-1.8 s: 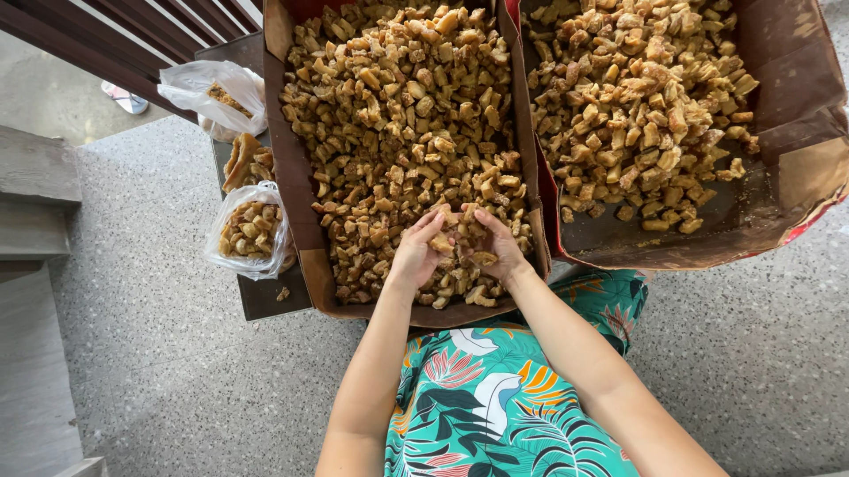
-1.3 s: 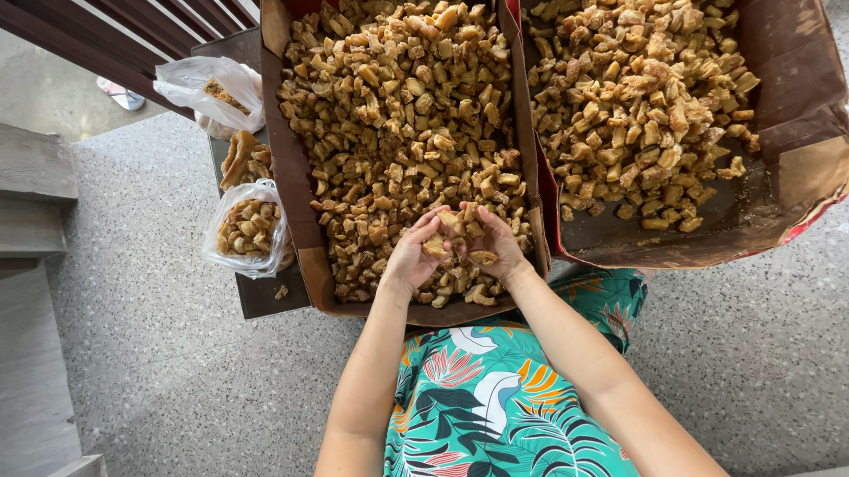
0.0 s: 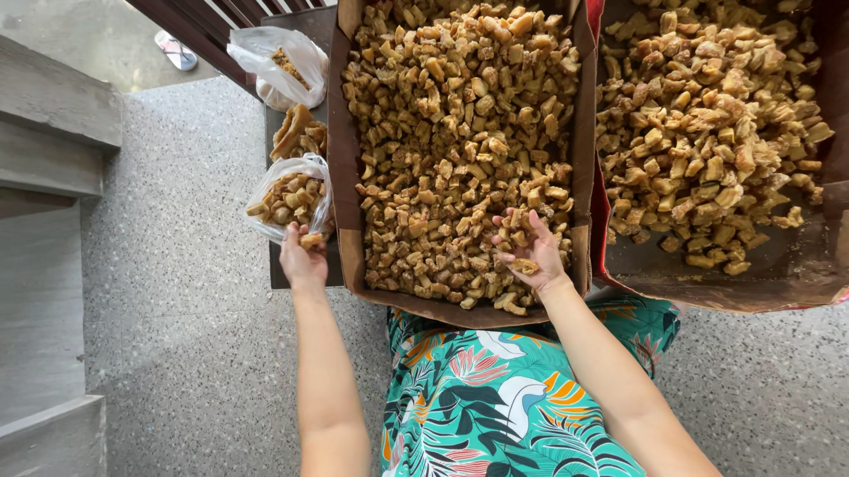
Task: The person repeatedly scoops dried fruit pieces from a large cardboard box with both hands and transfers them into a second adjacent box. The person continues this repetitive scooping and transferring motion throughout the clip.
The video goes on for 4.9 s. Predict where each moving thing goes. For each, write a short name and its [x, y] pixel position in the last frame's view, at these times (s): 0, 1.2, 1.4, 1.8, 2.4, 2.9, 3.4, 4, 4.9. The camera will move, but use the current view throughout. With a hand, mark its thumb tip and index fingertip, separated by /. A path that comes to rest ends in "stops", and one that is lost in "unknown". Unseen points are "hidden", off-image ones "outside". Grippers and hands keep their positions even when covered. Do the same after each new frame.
handful of golden-brown dried pieces: hidden [492, 228] [492, 230] [491, 235] [489, 243] [497, 236] [516, 234] [546, 229] [523, 232]
left hand: [289, 224]/[292, 222] [487, 239]/[481, 211] [488, 239]/[479, 208] [483, 232]/[485, 229] [478, 238]/[488, 237] [474, 238]/[483, 233] [490, 241]/[500, 222] [510, 284]/[515, 248] [482, 239]/[492, 185]
right hand: [535, 210]/[511, 214] [512, 219]/[494, 210] [509, 230]/[499, 216] [506, 233]/[496, 224] [504, 237]/[489, 234] [517, 228]/[501, 222] [537, 213]/[507, 212] [569, 205]/[550, 204] [546, 203]/[516, 197]

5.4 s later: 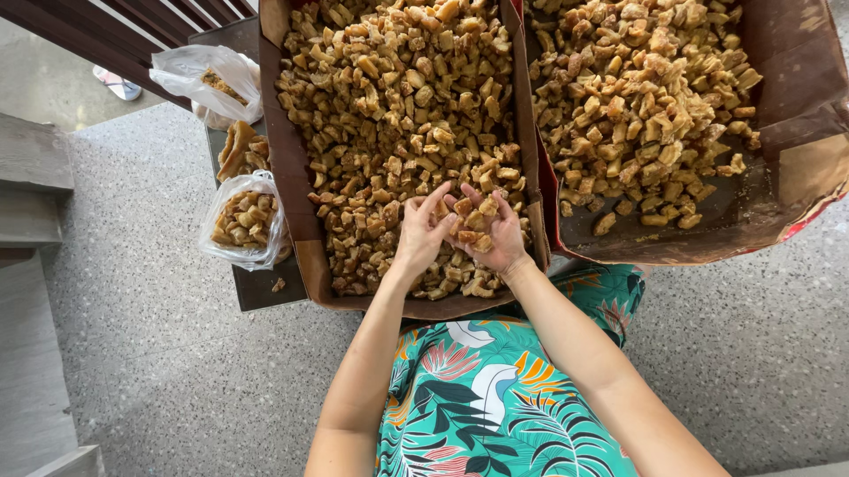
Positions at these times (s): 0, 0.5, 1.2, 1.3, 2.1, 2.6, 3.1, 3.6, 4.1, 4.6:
handful of golden-brown dried pieces: [475, 221] [481, 223] [491, 217] [492, 218] [476, 218] [474, 218] [484, 220] [506, 208] hidden hidden
left hand: [452, 220]/[445, 187] [456, 233]/[470, 206] [403, 192]/[406, 168] [405, 196]/[405, 176] [452, 217]/[451, 187] [435, 193]/[437, 172] [376, 218]/[352, 197] [393, 231]/[371, 218] [407, 245]/[392, 225] [451, 254]/[455, 213]
right hand: [495, 192]/[462, 185] [496, 191]/[460, 185] [514, 185]/[483, 191] [517, 185]/[487, 193] [501, 187]/[461, 191] [502, 187]/[465, 189] [503, 187]/[473, 189] [535, 171]/[502, 179] [574, 148]/[598, 122] [461, 205]/[431, 212]

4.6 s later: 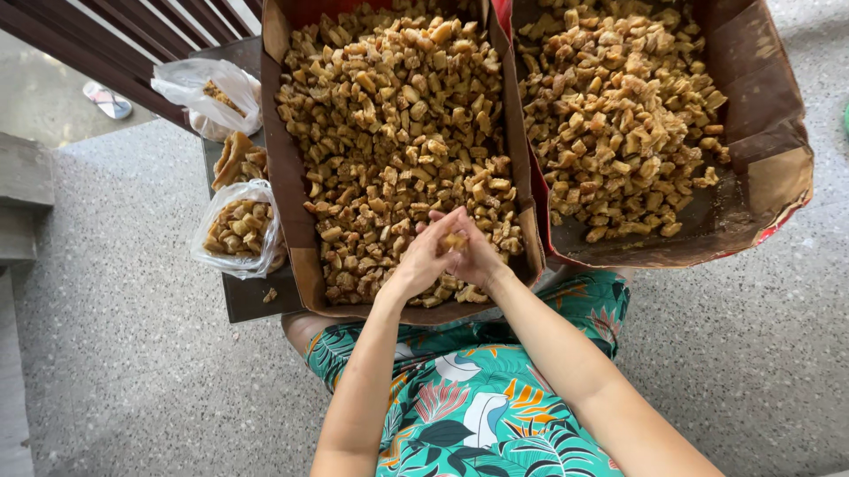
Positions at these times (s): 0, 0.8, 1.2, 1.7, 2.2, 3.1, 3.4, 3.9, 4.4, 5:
handful of golden-brown dried pieces: [454, 242] [476, 221] [470, 222] [468, 225] [466, 224] [484, 217] stops
golden-brown dried piece: hidden hidden hidden hidden hidden hidden [417, 237] [309, 239] [235, 221] hidden
left hand: [451, 258]/[456, 218] [427, 276]/[424, 249] [397, 225]/[392, 218] [445, 208]/[445, 198] [427, 180]/[441, 185] [428, 245]/[424, 234] [413, 242]/[420, 234] [317, 243]/[315, 244] [235, 225]/[229, 216] [402, 236]/[404, 212]
right hand: [462, 210]/[432, 217] [492, 192]/[469, 199] [490, 190]/[460, 193] [487, 191]/[454, 191] [480, 196]/[453, 194] [499, 190]/[480, 186] [499, 192]/[476, 184] [497, 192]/[478, 187] [492, 198]/[475, 190] [501, 191]/[476, 186]

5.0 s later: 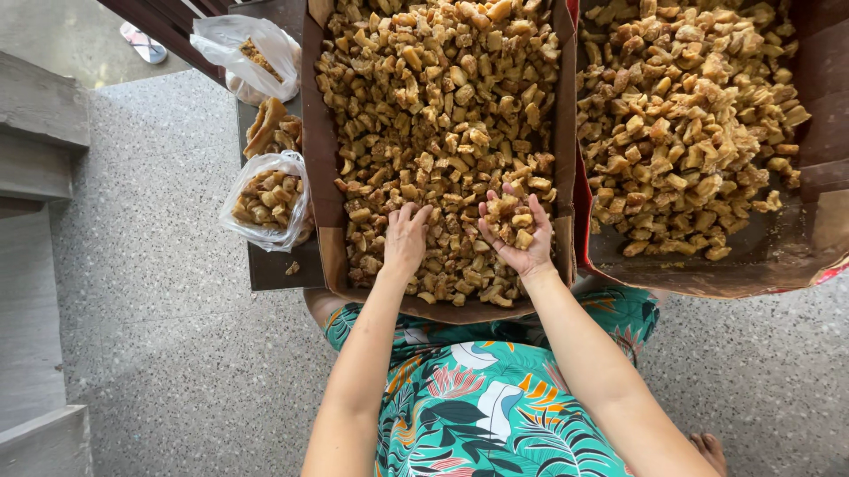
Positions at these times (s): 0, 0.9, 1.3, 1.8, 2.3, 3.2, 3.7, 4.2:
handful of golden-brown dried pieces: [511, 220] [499, 224] [490, 230] [490, 237] [502, 227] hidden hidden hidden
pale golden dried piece: hidden hidden hidden hidden hidden [443, 213] [384, 214] [242, 200]
left hand: [424, 229]/[428, 205] [470, 236]/[472, 210] [487, 221]/[472, 202] [475, 216]/[466, 204] [480, 229]/[484, 202] [444, 227]/[426, 183] [382, 225]/[377, 208] [254, 201]/[220, 178]
right hand: [534, 195]/[508, 186] [516, 201]/[494, 192] [497, 209]/[483, 203] [493, 208]/[476, 208] [517, 202]/[491, 191] [712, 55]/[738, 64] [503, 198]/[512, 166] [507, 204]/[514, 185]

